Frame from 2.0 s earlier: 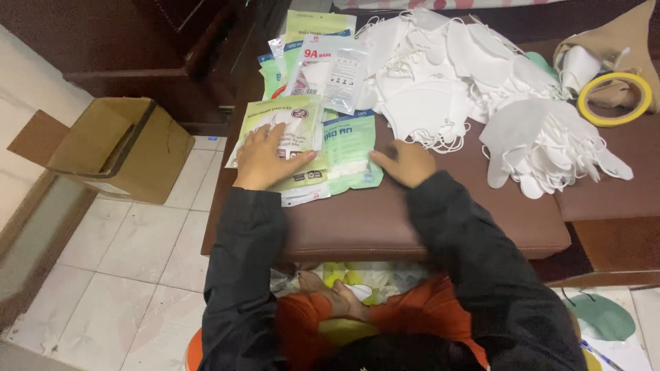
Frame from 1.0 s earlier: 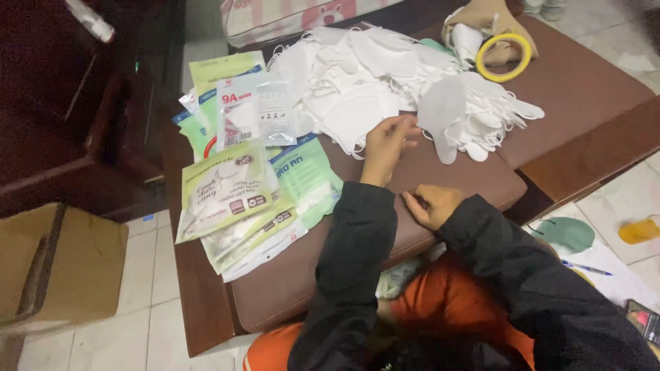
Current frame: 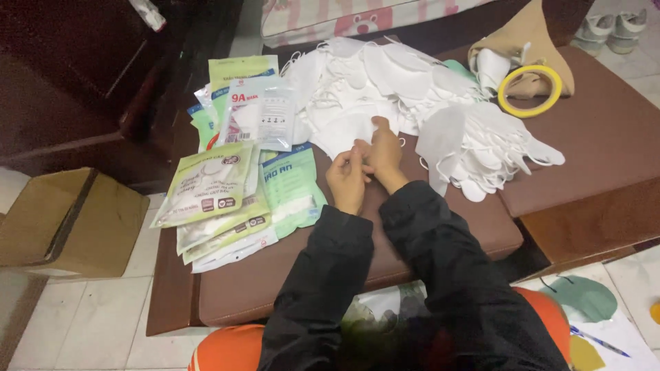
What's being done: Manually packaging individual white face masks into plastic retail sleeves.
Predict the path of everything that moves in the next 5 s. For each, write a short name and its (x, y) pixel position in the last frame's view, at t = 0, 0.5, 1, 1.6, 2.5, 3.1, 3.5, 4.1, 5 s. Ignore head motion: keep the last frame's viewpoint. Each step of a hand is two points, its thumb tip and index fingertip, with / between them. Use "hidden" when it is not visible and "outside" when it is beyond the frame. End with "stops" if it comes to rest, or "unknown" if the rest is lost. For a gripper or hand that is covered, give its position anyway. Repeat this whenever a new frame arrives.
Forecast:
stack of white face masks: (351, 130) (353, 130) (355, 131) (341, 145) (339, 138) (345, 140) (328, 142) (321, 144) (326, 139)
white face mask: hidden hidden hidden hidden hidden hidden (374, 120) (372, 111) (390, 94)
left hand: (355, 148)/(363, 154) (340, 133)/(324, 128) (318, 142)/(321, 136) (319, 146)/(285, 126) (318, 144)/(302, 130) (338, 140)/(331, 130) (320, 146)/(320, 134) (309, 140)/(308, 135) (314, 149)/(312, 135)
right hand: (358, 142)/(376, 120) (372, 127)/(374, 129) (403, 106)/(402, 102) (370, 121)/(379, 112) (356, 144)/(362, 151) (371, 127)/(375, 130) (376, 134)/(399, 111) (400, 110)/(405, 105) (411, 100)/(414, 102)

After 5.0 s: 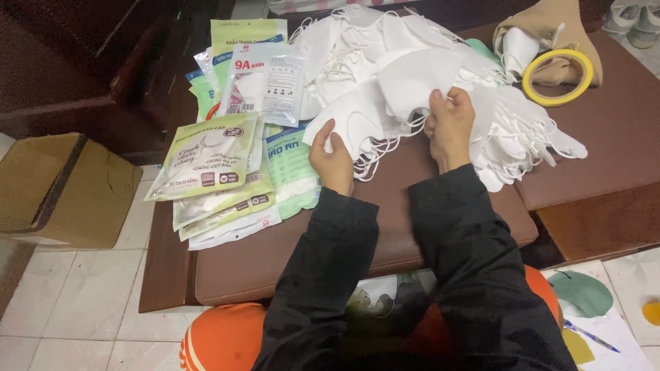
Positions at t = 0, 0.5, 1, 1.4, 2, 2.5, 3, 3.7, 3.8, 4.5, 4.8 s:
stack of white face masks: (345, 124) (358, 129) (366, 127) (358, 128) (351, 128) (353, 127) (357, 141) (356, 136) (356, 134) (325, 111) (326, 112)
white face mask: (418, 80) (370, 124) hidden hidden hidden hidden hidden hidden hidden hidden hidden
white face mask: hidden hidden hidden (390, 96) (388, 108) (403, 76) (382, 107) (387, 104) (403, 96) hidden hidden
left hand: (334, 132)/(332, 117) (337, 126)/(337, 126) (339, 129)/(339, 109) (336, 128)/(326, 112) (335, 133)/(307, 108) (338, 133)/(339, 115) (340, 125)/(345, 117) (334, 129)/(332, 129) (334, 127)/(331, 128) (299, 123)/(305, 126) (302, 124)/(305, 125)
right hand: (440, 89)/(443, 91) (391, 124)/(395, 123) (411, 107)/(412, 108) (403, 110)/(409, 109) (413, 92)/(417, 93) (425, 84)/(425, 90) (411, 97)/(416, 81) (428, 88)/(419, 84) (443, 81)/(433, 81) (385, 120)/(414, 96) (397, 118)/(402, 113)

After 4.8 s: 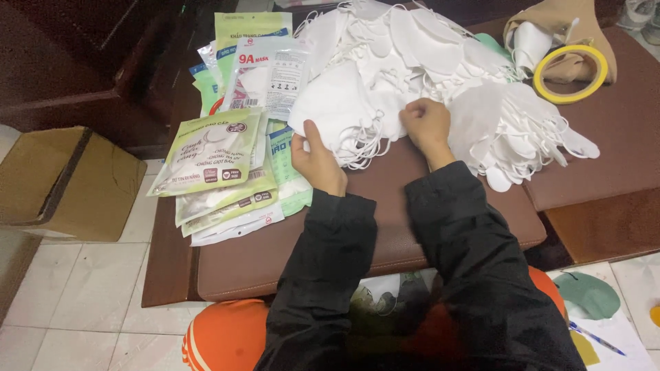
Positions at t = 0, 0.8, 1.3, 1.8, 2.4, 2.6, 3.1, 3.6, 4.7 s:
stack of white face masks: (333, 108) (349, 121) (329, 110) (346, 132) (358, 139) (365, 139) (334, 114) (326, 114) (358, 132)
white face mask: (390, 113) (357, 114) hidden hidden hidden hidden hidden hidden hidden
white face mask: hidden hidden (391, 105) (400, 106) (379, 132) (374, 133) hidden hidden hidden
white face mask: hidden hidden hidden hidden hidden hidden hidden (389, 99) (399, 139)
left hand: (308, 120)/(312, 122) (328, 118)/(320, 119) (302, 115)/(296, 116) (332, 117)/(323, 119) (342, 125)/(336, 125) (334, 120)/(340, 126) (306, 117)/(300, 120) (297, 118)/(295, 118) (351, 126)/(329, 100)
right hand: (404, 115)/(410, 110) (395, 114)/(397, 102) (385, 133)/(387, 130) (425, 93)/(415, 101) (412, 93)/(397, 101) (391, 116)/(395, 116) (386, 123)/(393, 108) (377, 138)/(375, 117) (423, 99)/(418, 110)

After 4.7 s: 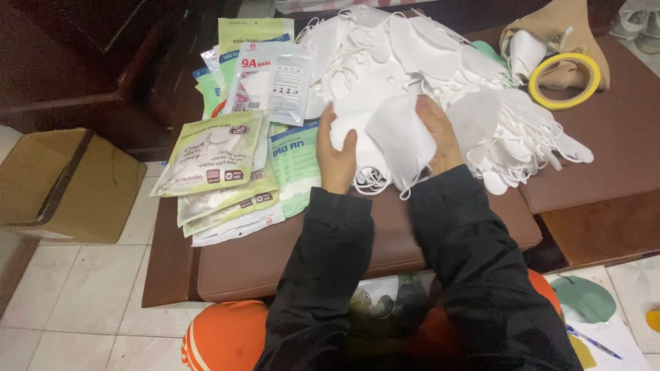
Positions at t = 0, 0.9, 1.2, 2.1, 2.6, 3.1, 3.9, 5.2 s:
stack of white face masks: (359, 132) (319, 117) (328, 115) (365, 139) (337, 122) (354, 137) (368, 145) (371, 134)
white face mask: (400, 139) (315, 117) hidden hidden hidden hidden hidden hidden
white face mask: hidden hidden hidden hidden (397, 107) (400, 126) (379, 140) hidden
white face mask: hidden hidden hidden hidden (476, 117) (476, 117) (476, 117) (396, 137)
left hand: (353, 127)/(330, 100) (293, 120)/(296, 119) (301, 122)/(301, 122) (348, 126)/(343, 129) (315, 122)/(312, 125) (339, 125)/(334, 125) (343, 131)/(344, 130) (366, 126)/(352, 118)
right hand: (424, 100)/(419, 111) (385, 112)/(397, 104) (383, 113)/(391, 112) (405, 107)/(404, 98) (391, 131)/(393, 127) (423, 101)/(418, 102) (395, 117)/(395, 112) (423, 102)/(432, 100)

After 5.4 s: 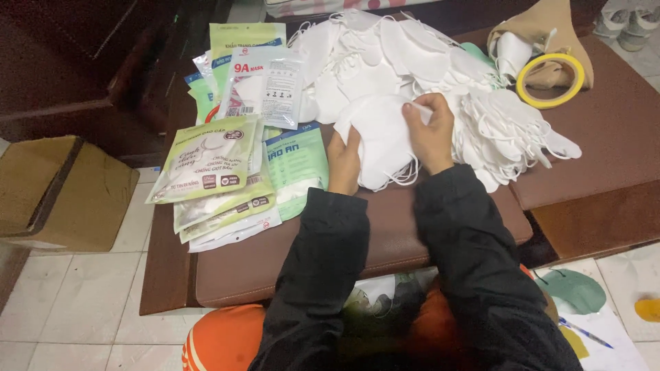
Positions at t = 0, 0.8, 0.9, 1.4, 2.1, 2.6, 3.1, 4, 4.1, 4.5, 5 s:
stack of white face masks: (373, 139) (351, 121) (342, 123) (334, 125) (332, 121) (319, 118) (322, 120) (323, 119) (325, 119) (339, 127) (384, 156)
white face mask: hidden hidden hidden (373, 87) (378, 82) (361, 78) (368, 81) (385, 76) (384, 82) (419, 110) (398, 163)
left hand: (355, 130)/(349, 119) (339, 132)/(332, 116) (328, 129)/(323, 112) (324, 128)/(317, 114) (325, 127)/(319, 114) (307, 135)/(303, 119) (307, 136)/(306, 120) (314, 129)/(309, 121) (313, 130)/(310, 121) (329, 125)/(328, 120) (364, 138)/(367, 139)
right hand: (406, 103)/(416, 103) (427, 103)/(426, 100) (425, 105)/(424, 103) (407, 118)/(406, 113) (396, 93)/(398, 80) (345, 103)/(361, 49) (375, 86)/(393, 60) (390, 101)/(393, 93) (402, 83)/(402, 82) (454, 89)/(446, 95) (416, 141)/(418, 137)

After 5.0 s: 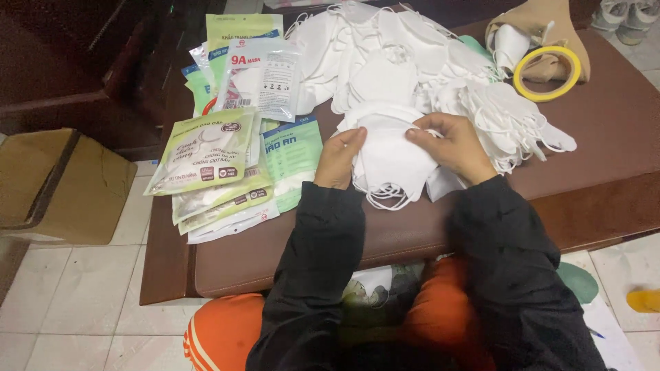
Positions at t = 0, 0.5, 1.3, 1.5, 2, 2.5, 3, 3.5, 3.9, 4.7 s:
stack of white face masks: (379, 149) (365, 146) (353, 124) (359, 125) (362, 129) (371, 120) (329, 109) (328, 112) (332, 115) (341, 122)
white face mask: (394, 157) (413, 146) (358, 122) hidden hidden hidden hidden hidden hidden hidden
white face mask: (443, 183) (443, 183) (437, 154) (448, 102) (384, 106) (376, 112) hidden hidden hidden hidden
small bundle of white face masks: hidden hidden hidden hidden hidden hidden (381, 148) (404, 152) (401, 158) (393, 167)
left hand: (360, 131)/(363, 132) (359, 131)/(351, 105) (334, 127)/(333, 114) (345, 124)/(343, 112) (356, 132)/(361, 132) (367, 125)/(344, 113) (321, 124)/(315, 113) (320, 126)/(316, 116) (324, 126)/(321, 116) (328, 123)/(326, 125)
right hand: (412, 134)/(414, 130) (430, 113)/(437, 110) (444, 144)/(446, 134) (466, 91)/(473, 94) (402, 121)/(408, 123) (399, 123)/(404, 126) (377, 145)/(409, 110) (417, 151)/(432, 118) (425, 137)/(428, 122) (389, 155)/(409, 130)

